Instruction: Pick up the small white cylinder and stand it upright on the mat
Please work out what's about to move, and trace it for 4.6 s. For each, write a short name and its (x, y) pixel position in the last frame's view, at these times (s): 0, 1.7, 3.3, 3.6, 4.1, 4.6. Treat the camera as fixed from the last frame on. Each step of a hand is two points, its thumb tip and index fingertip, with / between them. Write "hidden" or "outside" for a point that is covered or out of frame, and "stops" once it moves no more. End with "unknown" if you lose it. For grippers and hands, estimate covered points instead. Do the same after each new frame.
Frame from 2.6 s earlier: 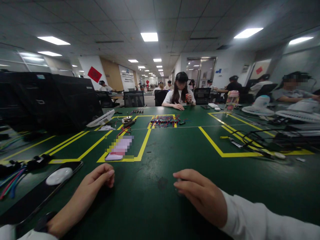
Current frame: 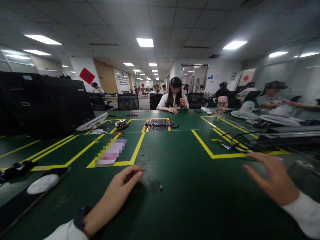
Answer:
small white-topped metal cylinder: (299, 171) (299, 171) (256, 161) (181, 180) (169, 181) (172, 182)
left hand: (143, 173)/(146, 171) (123, 181)/(129, 178) (119, 181)/(123, 182) (118, 182)/(122, 182) (140, 182)/(145, 180) (175, 174)/(177, 179)

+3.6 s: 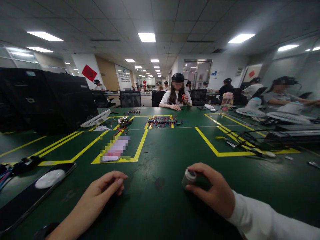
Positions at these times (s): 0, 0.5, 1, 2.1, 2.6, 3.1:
small white-topped metal cylinder: (189, 179) (176, 180) (179, 180) (209, 169) (250, 171) (308, 173)
left hand: (123, 178)/(127, 179) (145, 179)/(150, 177) (181, 172)/(183, 177) (147, 169)/(155, 168) (110, 169)/(118, 176) (116, 169)/(122, 176)
right hand: (192, 185)/(191, 169) (174, 195)/(173, 174) (176, 193)/(175, 177) (207, 175)/(205, 162) unknown

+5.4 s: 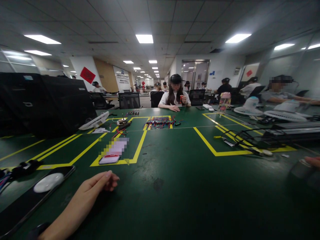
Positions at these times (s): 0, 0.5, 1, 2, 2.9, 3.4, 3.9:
small white-topped metal cylinder: (302, 169) (275, 165) (257, 163) (175, 179) (186, 172) (243, 170) (300, 168)
left hand: (112, 172)/(118, 180) (102, 173)/(109, 179) (105, 170)/(109, 177) (178, 174)/(182, 172) (153, 161)/(159, 155) (105, 167)/(111, 168) (106, 167)/(108, 173)

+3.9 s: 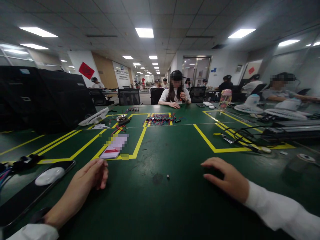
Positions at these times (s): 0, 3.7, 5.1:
small white-topped metal cylinder: (299, 164) (251, 155) (179, 169)
left hand: (106, 162)/(108, 167) (108, 161)/(110, 166) (181, 163)/(182, 163)
right hand: (209, 174)/(205, 164) (253, 156)/(258, 149) (179, 176)/(178, 164)

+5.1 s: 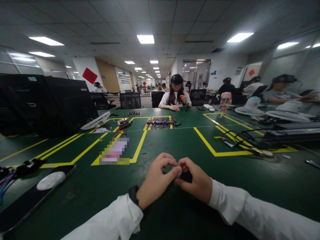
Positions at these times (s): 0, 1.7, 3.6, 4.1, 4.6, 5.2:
small white-topped metal cylinder: (178, 174) (295, 169) (295, 169) (269, 164) (253, 160) (177, 177)
left hand: (180, 167)/(181, 168) (104, 173)/(107, 172) (105, 175)/(108, 176) (104, 174)/(108, 176) (107, 173)/(111, 175) (110, 174)/(114, 178)
right hand: (179, 180)/(178, 168) (214, 180)/(208, 165) unknown

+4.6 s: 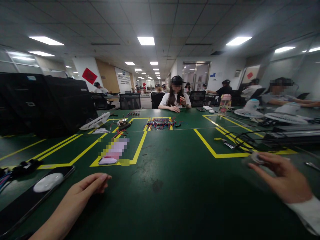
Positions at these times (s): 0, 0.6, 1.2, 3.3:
small white-topped metal cylinder: (253, 162) (178, 179) (176, 183) (298, 165)
left hand: (107, 174)/(110, 176) (110, 176)/(113, 179) (132, 173)/(136, 172) (99, 175)/(102, 172)
right hand: (253, 167)/(258, 156) (180, 192)/(179, 177) (175, 179)/(174, 175) (287, 168)/(302, 165)

